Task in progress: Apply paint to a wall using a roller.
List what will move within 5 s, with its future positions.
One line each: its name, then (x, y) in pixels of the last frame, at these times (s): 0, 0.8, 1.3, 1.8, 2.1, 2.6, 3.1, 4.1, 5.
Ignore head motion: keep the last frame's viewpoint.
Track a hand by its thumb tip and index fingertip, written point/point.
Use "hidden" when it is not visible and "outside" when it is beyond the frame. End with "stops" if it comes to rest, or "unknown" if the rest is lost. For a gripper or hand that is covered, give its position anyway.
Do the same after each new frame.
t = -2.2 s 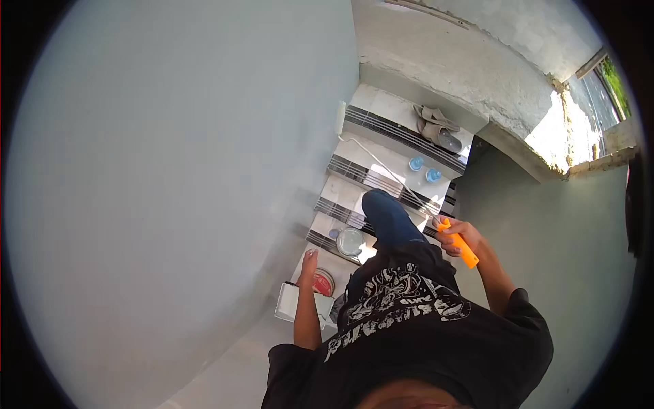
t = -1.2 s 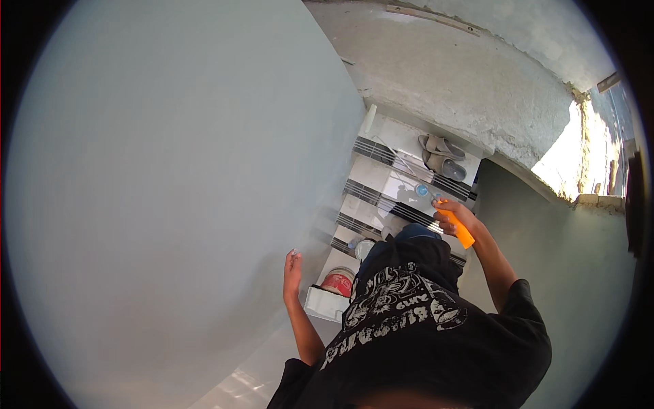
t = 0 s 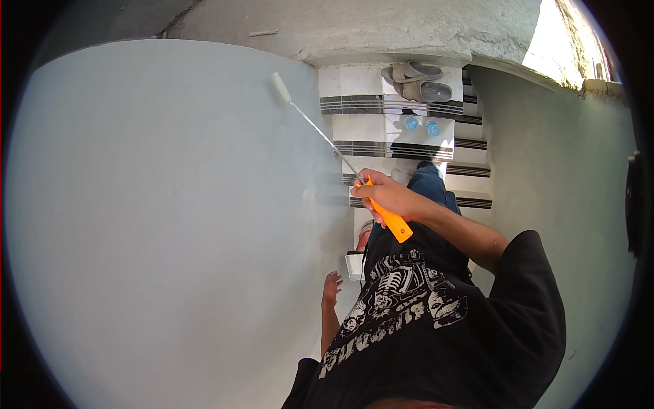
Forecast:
paint roller with orange handle: (344, 161) (330, 116) (323, 139) (332, 121) (334, 107) (333, 96) (332, 119) (341, 116) (350, 133)
left hand: (335, 271)/(336, 272) (341, 280)/(342, 280) (344, 289)/(344, 288) (342, 285)/(343, 285) (347, 292)/(348, 292) (347, 291)/(349, 290) (356, 295)/(359, 294) stops
right hand: (354, 192)/(360, 192) (329, 130)/(335, 130) (318, 161)/(321, 161) (331, 139)/(337, 139) (333, 123)/(337, 121) (329, 109)/(332, 106) (332, 138)/(338, 135) (342, 129)/(347, 127) (360, 148)/(360, 145)

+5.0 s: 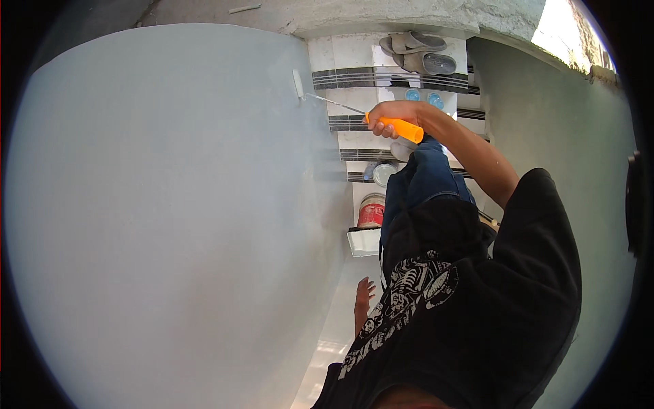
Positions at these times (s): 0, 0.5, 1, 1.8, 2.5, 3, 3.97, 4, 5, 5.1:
paint roller with orange handle: (358, 111) (357, 99) (359, 106) (372, 128) (357, 123) (357, 159) (367, 144) (367, 142) (371, 144) (367, 136)
left hand: (365, 278)/(366, 276) (361, 282)/(362, 280) (367, 286)/(370, 284) (392, 257)/(395, 254) (397, 263)/(399, 259) (412, 268)/(415, 266) (401, 292)/(405, 291) (397, 295)/(401, 294) (397, 304)/(402, 303) (400, 302)/(405, 302)
right hand: (369, 128)/(369, 124) (362, 108)/(366, 106) (366, 118)/(372, 117) (399, 144)/(397, 135) (382, 134)/(379, 125) (382, 166)/(382, 162) (384, 153)/(377, 146) (381, 149)/(374, 142) (389, 155)/(384, 148) (379, 144)/(375, 138)

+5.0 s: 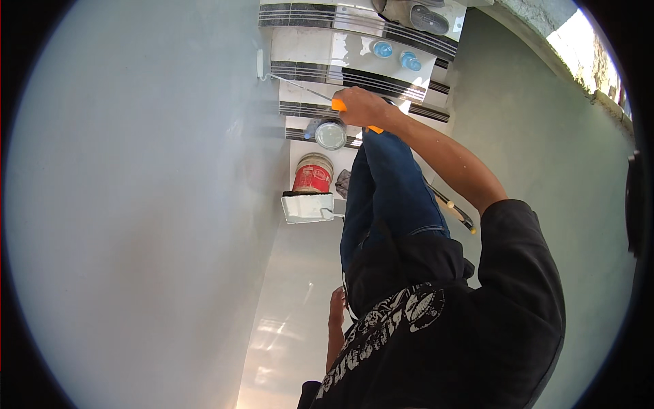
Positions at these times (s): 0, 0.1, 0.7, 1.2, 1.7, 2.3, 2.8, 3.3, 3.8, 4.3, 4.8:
paint roller with orange handle: (321, 96) (316, 85) (316, 76) (313, 69) (318, 60) (322, 61) (325, 78) (337, 104) (329, 80) (325, 52) (322, 51)
left hand: (340, 289)/(344, 286) (342, 288)/(349, 286) (347, 290)/(352, 286) (349, 292)/(355, 288) (353, 290)/(358, 288) (355, 290)/(358, 287) (353, 280)/(356, 276) (347, 281)/(349, 279) (328, 274)/(331, 270) (321, 264)/(323, 259) (340, 261)/(343, 258)
right hand: (344, 114)/(338, 104) (333, 97)/(328, 89) (330, 87)/(329, 82) (331, 80)/(326, 74) (337, 73)/(334, 67) (343, 72)/(337, 64) (352, 93)/(344, 82) (393, 142)/(380, 122) (354, 103)/(346, 94) (342, 70)/(337, 59) (344, 68)/(339, 58)

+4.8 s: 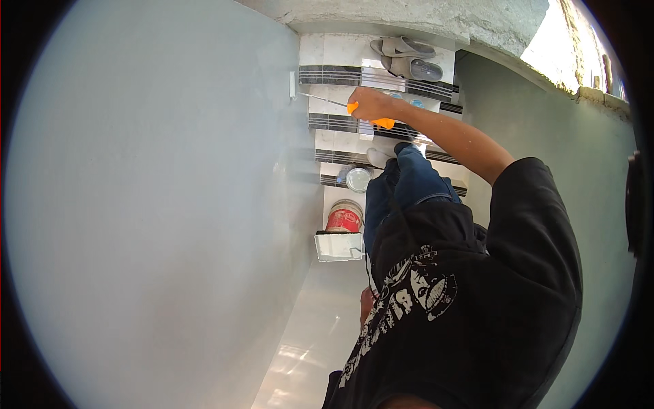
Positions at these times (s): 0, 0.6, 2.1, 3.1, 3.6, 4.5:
paint roller with orange handle: (341, 104) (348, 95) (353, 26) (337, 43) (335, 35) (324, 10)
left hand: (365, 284)/(368, 284) (364, 284)/(368, 281) (360, 267)/(364, 262) (350, 265)/(353, 263) (356, 261)/(359, 258) (370, 263)/(372, 259)
right hand: (355, 115)/(353, 109) (367, 105)/(363, 98) (396, 40)/(385, 37) (356, 53)/(353, 45) (349, 41)/(346, 38) (343, 13)/(343, 11)

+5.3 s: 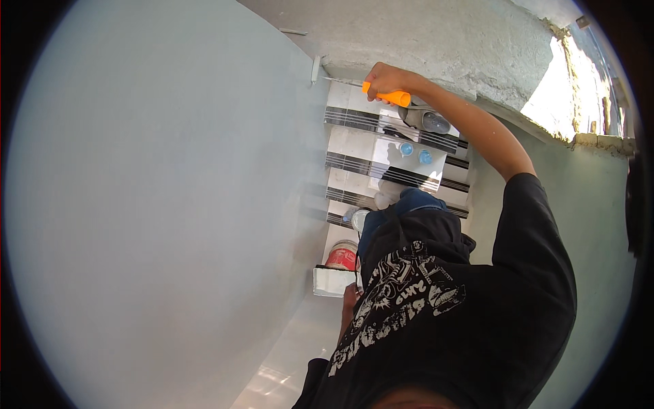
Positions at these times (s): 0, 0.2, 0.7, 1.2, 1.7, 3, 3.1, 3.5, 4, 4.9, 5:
paint roller with orange handle: (360, 85) (373, 65) (361, 63) (360, 70) (355, 41) (340, 60) (352, 72) (371, 160) (364, 110) (358, 71) (359, 65)
left hand: (355, 283)/(358, 283) (359, 291)/(358, 289) (356, 282)/(355, 280) (371, 292)/(367, 290) (368, 288)/(369, 286) (356, 283)/(360, 283) (349, 282)/(353, 282) (372, 287)/(369, 288) (356, 279)/(359, 278) stops
right hand: (369, 96)/(368, 94) (417, 84)/(401, 73) (378, 66)/(378, 65) (386, 73)/(385, 71) (385, 34)/(382, 33) (350, 61)/(355, 60) (369, 82)/(374, 80) (398, 182)/(396, 176) (405, 129)/(405, 122) (421, 77)/(407, 69) (426, 71)/(412, 61)

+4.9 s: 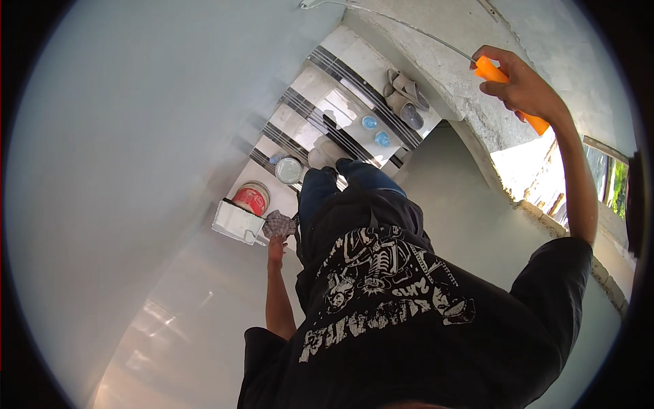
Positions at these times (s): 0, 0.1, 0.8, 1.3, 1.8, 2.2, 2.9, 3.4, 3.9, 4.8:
paint roller with orange handle: (437, 40) (444, 36) (412, 49) (406, 57) (387, 76) (409, 75) (378, 81) (395, 90) (381, 92) (369, 111)
left hand: (280, 234)/(283, 234) (280, 230)/(282, 230) (293, 232)/(294, 234) (289, 234)/(291, 236) (292, 226)/(294, 226) (288, 233)/(289, 232) (288, 224)/(292, 226) (289, 219)/(293, 220) (297, 225)/(300, 227) (301, 233)/(305, 235)
right hand: (488, 88)/(481, 73) (497, 87)/(489, 72) (455, 87)/(448, 72) (449, 95)/(441, 78) (425, 114)/(421, 103) (454, 122)/(454, 112) (409, 112)/(407, 103) (429, 134)/(426, 122) (419, 132)/(417, 124) (415, 158)/(412, 149)

